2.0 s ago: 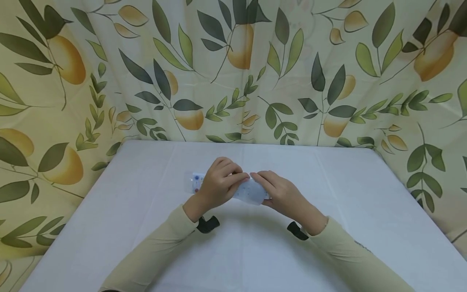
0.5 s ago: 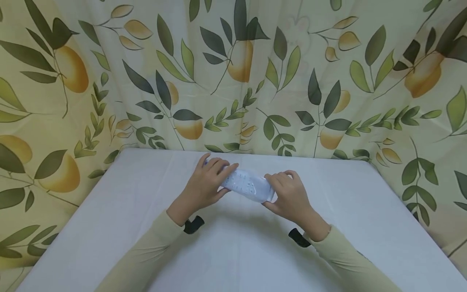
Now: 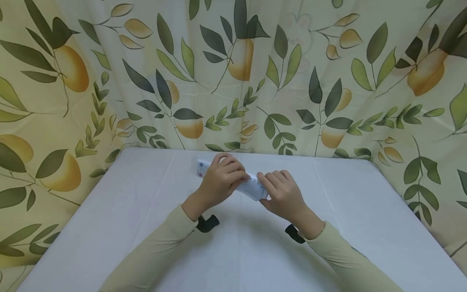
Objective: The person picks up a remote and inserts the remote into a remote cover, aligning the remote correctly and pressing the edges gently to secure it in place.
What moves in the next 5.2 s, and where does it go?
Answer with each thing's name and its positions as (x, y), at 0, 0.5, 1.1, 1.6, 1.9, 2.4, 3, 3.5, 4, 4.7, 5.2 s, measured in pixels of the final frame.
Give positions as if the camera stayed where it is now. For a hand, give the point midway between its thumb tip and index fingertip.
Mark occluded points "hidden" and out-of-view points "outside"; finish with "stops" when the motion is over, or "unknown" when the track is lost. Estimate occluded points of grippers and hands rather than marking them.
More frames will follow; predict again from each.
white remote control: (235, 178) (234, 178) (247, 172) (241, 174) (240, 183) (240, 184) (241, 157) (240, 149) (239, 144) (238, 150) (239, 145)
translucent remote cover: (233, 178) (233, 177) (247, 171) (241, 174) (240, 183) (240, 184) (239, 158) (238, 150) (237, 145) (237, 151) (236, 147)
left hand: (256, 179) (258, 178) (243, 167) (245, 174) (244, 182) (245, 182) (238, 166) (248, 165) (251, 167) (259, 184) (248, 167)
right hand: (266, 185) (265, 184) (275, 180) (277, 176) (269, 186) (268, 191) (273, 170) (268, 168) (267, 167) (265, 164) (269, 158)

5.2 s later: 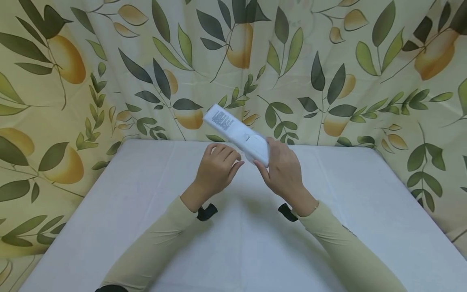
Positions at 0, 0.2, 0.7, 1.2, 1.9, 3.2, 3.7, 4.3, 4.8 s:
white remote control: (239, 136) (240, 141) (237, 157) (235, 155) (236, 159) (232, 170) (231, 181) (233, 188) (237, 195)
translucent remote cover: (236, 138) (238, 143) (237, 159) (235, 157) (236, 162) (232, 172) (231, 182) (234, 188) (237, 195)
left hand: (248, 158) (243, 147) (244, 155) (242, 155) (244, 160) (238, 171) (237, 183) (241, 190) (241, 202)
right hand: (270, 149) (271, 155) (270, 164) (270, 172) (271, 173) (269, 182) (270, 190) (279, 191) (274, 192)

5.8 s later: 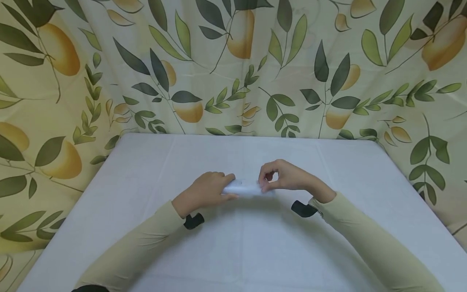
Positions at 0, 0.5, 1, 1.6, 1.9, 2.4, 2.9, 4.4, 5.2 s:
white remote control: (233, 188) (236, 180) (232, 188) (228, 187) (230, 185) (231, 179) stops
translucent remote cover: (233, 188) (236, 180) (233, 188) (231, 187) (232, 185) (231, 179) stops
left hand: (244, 191) (242, 183) (240, 189) (237, 189) (235, 185) (235, 176) (237, 180) (232, 173) (233, 182)
right hand: (269, 189) (278, 182) (277, 194) (284, 192) (280, 188) (267, 180) (264, 183) (270, 174) (274, 172)

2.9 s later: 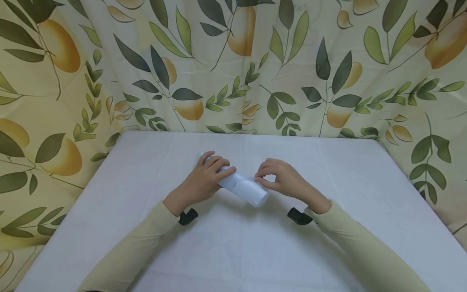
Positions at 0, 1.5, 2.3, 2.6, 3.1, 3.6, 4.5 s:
white remote control: (232, 181) (232, 176) (232, 179) (235, 183) (235, 183) (234, 185) (235, 191)
translucent remote cover: (232, 180) (232, 176) (234, 178) (236, 181) (235, 182) (234, 184) (235, 190)
left hand: (237, 178) (233, 171) (233, 180) (237, 182) (237, 182) (237, 185) (239, 195)
right hand: (264, 181) (270, 172) (274, 170) (277, 170) (270, 180) (270, 186) (269, 175)

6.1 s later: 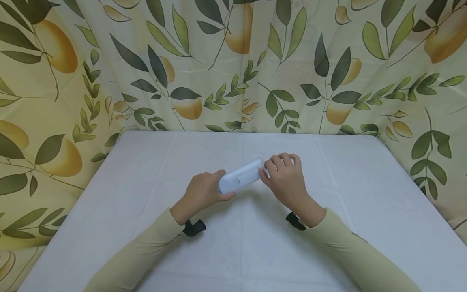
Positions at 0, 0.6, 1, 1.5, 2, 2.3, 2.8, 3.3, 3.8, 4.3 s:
white remote control: (233, 181) (233, 178) (235, 184) (234, 189) (238, 190) (238, 191) (236, 183) (237, 181) (238, 185) (239, 192)
translucent remote cover: (233, 181) (233, 178) (235, 184) (234, 189) (238, 190) (238, 191) (236, 183) (237, 181) (238, 185) (239, 192)
left hand: (238, 189) (236, 186) (238, 193) (238, 197) (240, 196) (242, 198) (238, 192) (240, 190) (239, 194) (241, 197)
right hand: (273, 168) (270, 175) (264, 186) (260, 199) (263, 175) (263, 181) (274, 172) (276, 171) (269, 184) (263, 187)

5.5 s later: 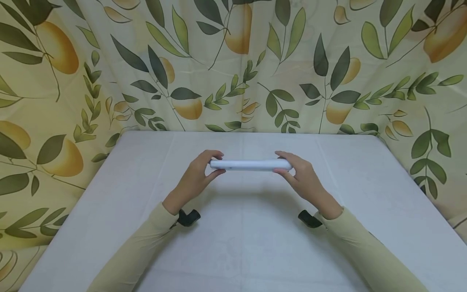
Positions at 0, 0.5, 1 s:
white remote control: (251, 165) (240, 155) (225, 139)
translucent remote cover: (251, 165) (240, 155) (225, 139)
left hand: (232, 164) (223, 154) (213, 140)
right hand: (283, 162) (270, 157) (254, 140)

